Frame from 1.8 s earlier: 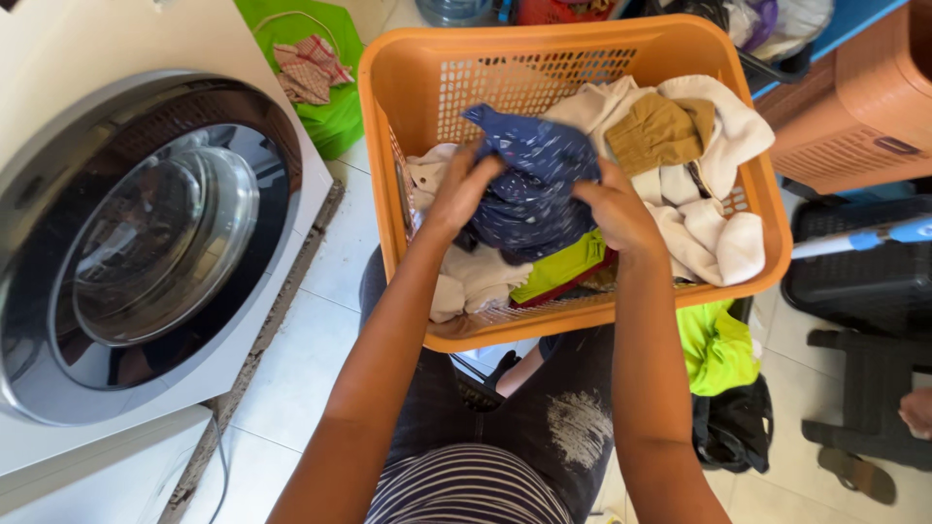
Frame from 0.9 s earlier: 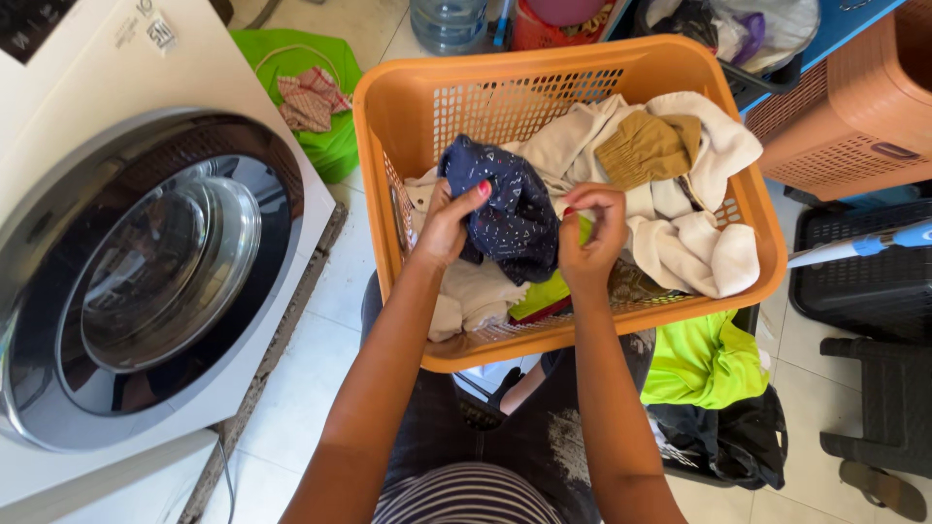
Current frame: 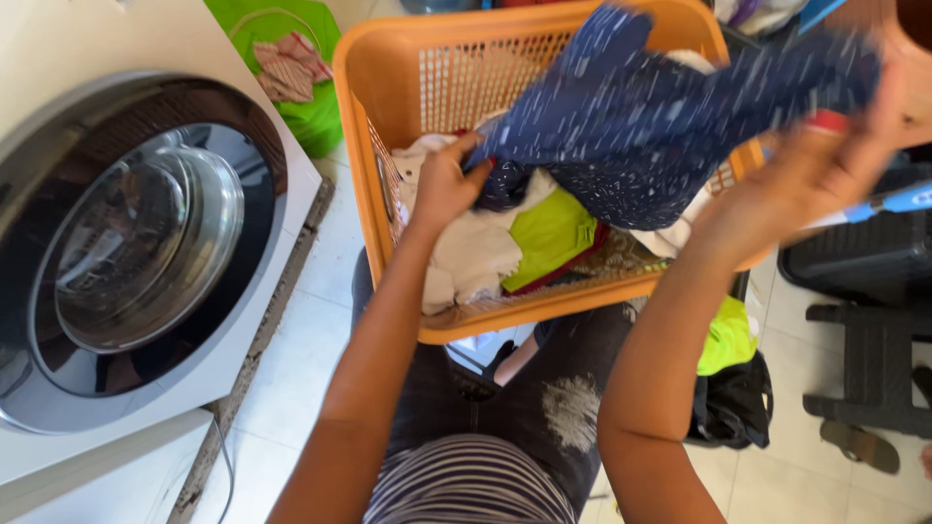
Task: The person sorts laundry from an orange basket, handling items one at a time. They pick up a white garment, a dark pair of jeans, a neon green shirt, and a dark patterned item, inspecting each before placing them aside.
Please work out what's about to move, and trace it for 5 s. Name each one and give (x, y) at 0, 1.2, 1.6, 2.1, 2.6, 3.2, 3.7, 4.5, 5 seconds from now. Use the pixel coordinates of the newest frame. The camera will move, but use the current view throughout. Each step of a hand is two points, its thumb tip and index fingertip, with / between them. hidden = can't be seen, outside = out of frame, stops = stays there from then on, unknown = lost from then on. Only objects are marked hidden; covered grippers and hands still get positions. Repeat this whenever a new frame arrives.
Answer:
navy patterned garment with grey inside: (641, 128) (530, 166) (515, 163) (518, 182) (508, 157) (508, 165) (517, 194) (482, 197) (539, 224)
left hand: (493, 165)/(490, 136) (520, 171)/(505, 148) (504, 152)/(500, 128) (520, 155)/(501, 125) (429, 121)/(401, 97) (520, 162)/(492, 152) (501, 164)/(509, 155) (506, 167)/(487, 110) (496, 169)/(502, 140)
right hand: (770, 118)/(836, 82) (570, 164)/(577, 154) (534, 197)/(527, 190) (541, 190)/(551, 146) (643, 144)/(670, 138) (562, 169)/(561, 154) (616, 145)/(633, 124) (530, 198)/(516, 183) (589, 173)/(653, 118)

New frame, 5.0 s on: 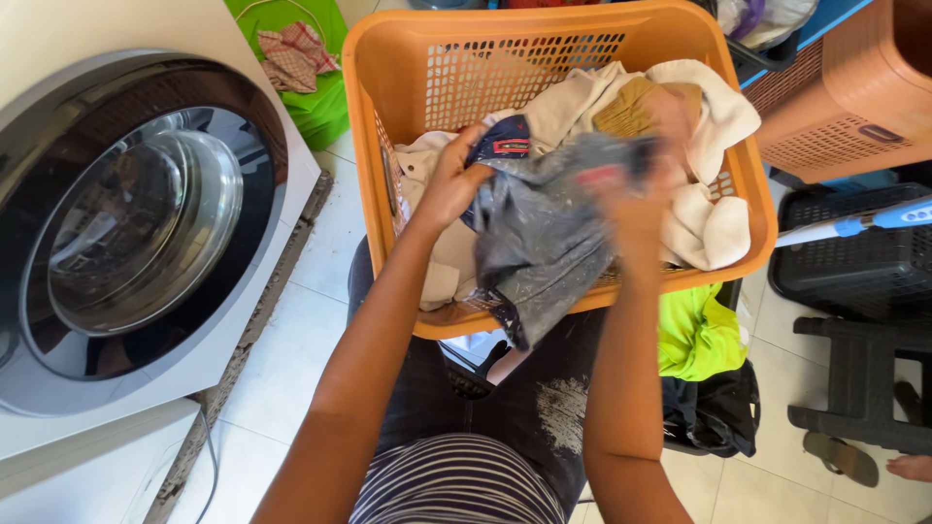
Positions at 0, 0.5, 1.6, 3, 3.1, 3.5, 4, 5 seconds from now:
navy patterned garment with grey inside: (539, 226) (535, 194) (503, 190) (506, 237) (507, 243) (628, 181) (865, 360) (684, 329)
left hand: (498, 169)/(505, 140) (483, 162)/(481, 142) (461, 134)/(444, 112) (498, 207)/(519, 179) (506, 215)/(525, 166) (522, 225)/(531, 210) (507, 180)/(524, 163) (477, 167)/(492, 141)
right hand: (591, 176)/(656, 125) (580, 159)/(585, 165) (556, 209)/(576, 205) (509, 261)/(524, 219) (503, 255)/(505, 250) (589, 238)/(653, 186) (876, 400)/(927, 417) (475, 209)/(478, 200)

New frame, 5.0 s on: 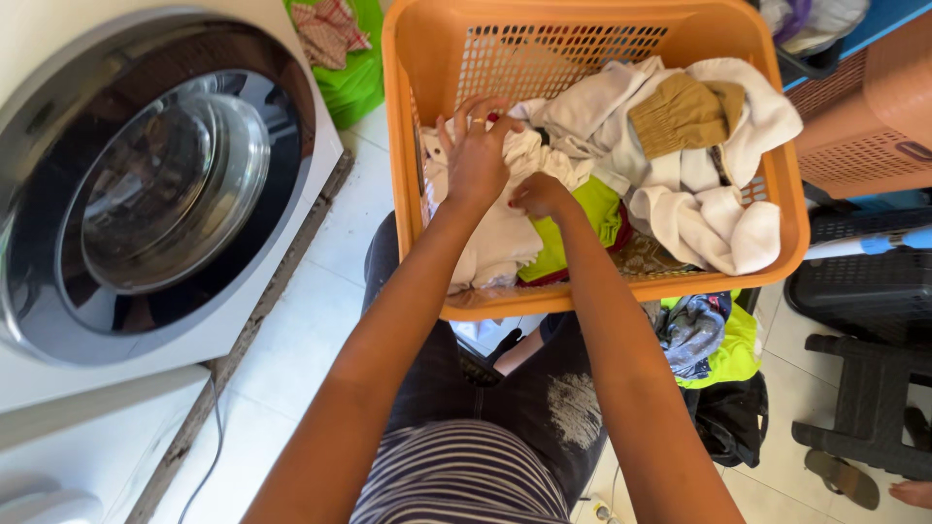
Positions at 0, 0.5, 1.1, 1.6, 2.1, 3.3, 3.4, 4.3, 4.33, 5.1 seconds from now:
white garment: (524, 157) (517, 134) (607, 185) (529, 158) (620, 143) (527, 144) (523, 146) (528, 163) (526, 163) (526, 155)
left hand: (502, 156)/(519, 129) (509, 105)/(503, 95) (575, 207)/(553, 89) (565, 199)/(582, 142) (522, 138)/(503, 131) (526, 128)/(526, 111) (515, 125)/(513, 112) (518, 117)/(523, 101) (517, 117)/(522, 101) (537, 139)/(525, 108)
right hand: (496, 198)/(499, 190) (559, 171)/(586, 73) (685, 140)/(696, 125) (624, 212)/(644, 201) (692, 132)/(740, 104) (546, 127)/(560, 130) (544, 124)/(560, 130) (588, 119)/(601, 112) (581, 119)/(596, 110) (554, 139)/(553, 129)

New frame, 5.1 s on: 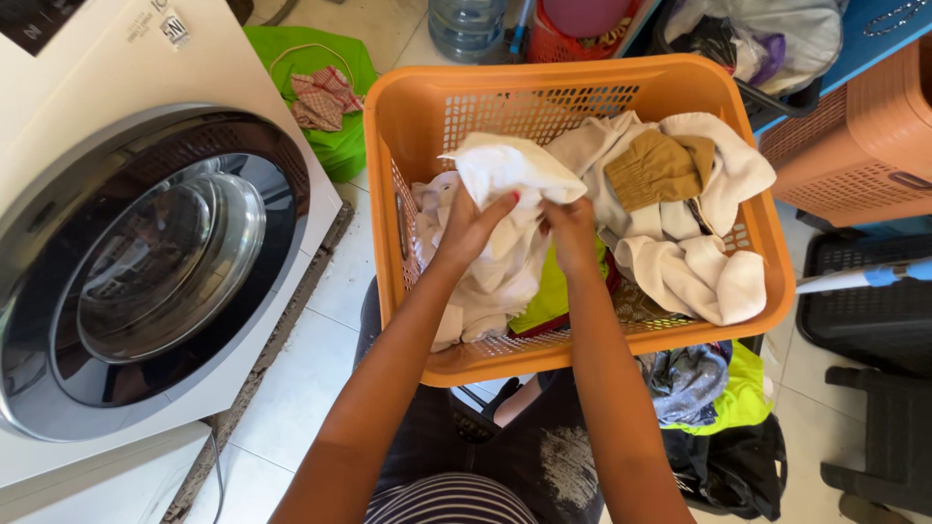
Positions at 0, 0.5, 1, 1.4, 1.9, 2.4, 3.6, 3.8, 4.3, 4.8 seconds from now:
white garment: (513, 207) (532, 213) (518, 234) (503, 246) (516, 227) (514, 184) (530, 200) (516, 207) (525, 213) (502, 182)
left hand: (521, 192)/(509, 162) (535, 205)/(497, 159) (504, 181)/(493, 191) (524, 181)/(515, 191) (536, 231)/(535, 183) (445, 174)/(460, 138) (512, 180)/(517, 181) (467, 165)/(476, 164) (509, 196)/(498, 199) (488, 169)/(501, 166)
right hand: (540, 189)/(539, 179) (555, 187)/(567, 175) (538, 204)/(548, 193) (528, 209)/(521, 198) (530, 212)/(530, 189) (615, 188)/(629, 177) (551, 194)/(564, 186) (539, 193)/(546, 186) (560, 196)/(564, 189) (532, 213)/(538, 190)

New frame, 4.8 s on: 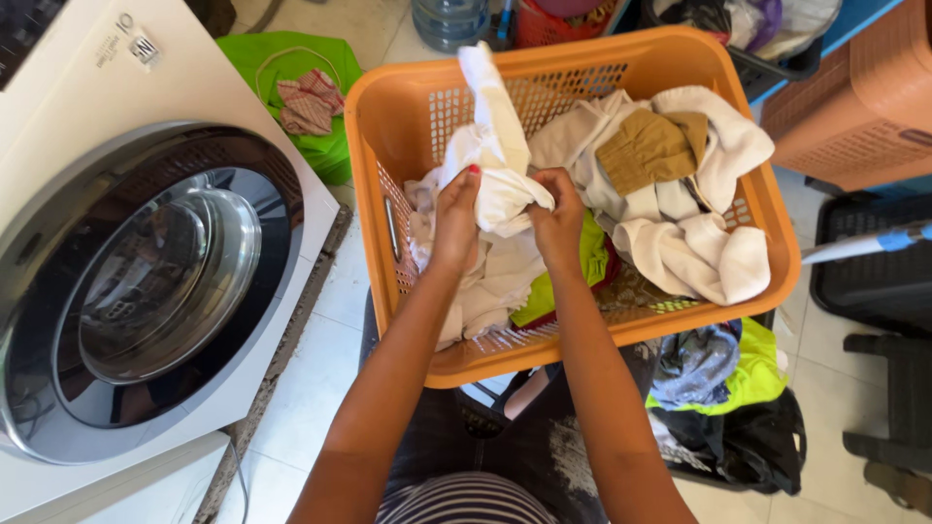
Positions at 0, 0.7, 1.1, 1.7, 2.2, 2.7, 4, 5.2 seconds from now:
white garment: (495, 175) (495, 195) (486, 180) (608, 162) (535, 229) (521, 224) (628, 141) (518, 196)
left hand: (479, 162)/(493, 158) (470, 163)/(479, 148) (519, 209)/(489, 142) (474, 178)/(467, 144) (557, 218)/(553, 180) (520, 207)/(517, 201) (530, 216)/(512, 143) (490, 165)/(483, 153)
right hand: (529, 203)/(532, 179) (525, 168)/(523, 158) (514, 192)/(521, 195) (836, 211)/(799, 246) (593, 215)/(589, 226) (628, 224)/(641, 217) (724, 124)/(741, 102) (571, 154)/(561, 145)

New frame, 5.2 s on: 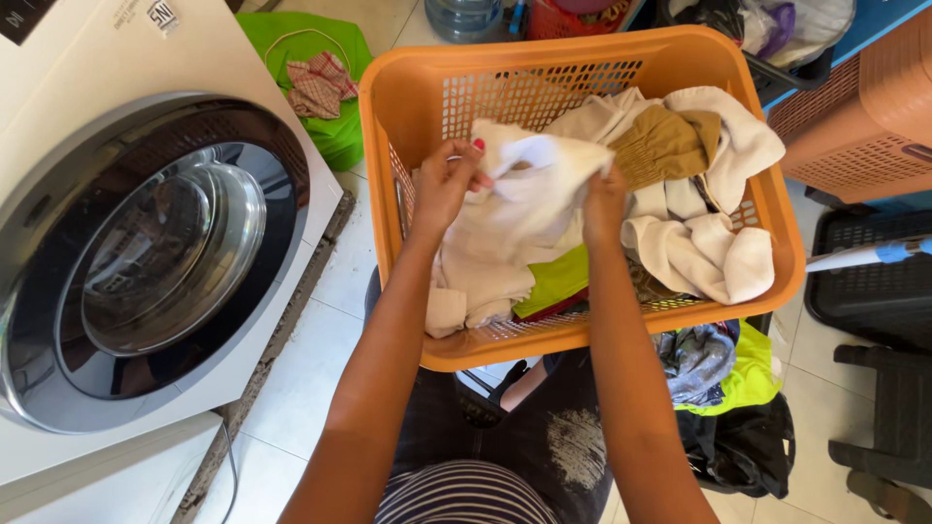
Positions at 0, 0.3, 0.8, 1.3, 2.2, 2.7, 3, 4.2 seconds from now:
white garment: (524, 189) (543, 190) (515, 187) (523, 160) (501, 187) (511, 196) (497, 191) (520, 205)
left hand: (499, 156)/(492, 144) (539, 191)/(503, 131) (503, 164)/(474, 107) (476, 155)/(474, 128) (515, 177)/(496, 133) (510, 185)/(489, 158) (483, 148)/(485, 128) (516, 183)/(521, 169)
right hand: (579, 150)/(570, 140) (592, 151)/(580, 152) (529, 180)/(543, 145) (567, 179)/(601, 157) (516, 194)/(518, 176) (551, 190)/(561, 171) (514, 189)/(535, 156) (556, 171)/(566, 155)

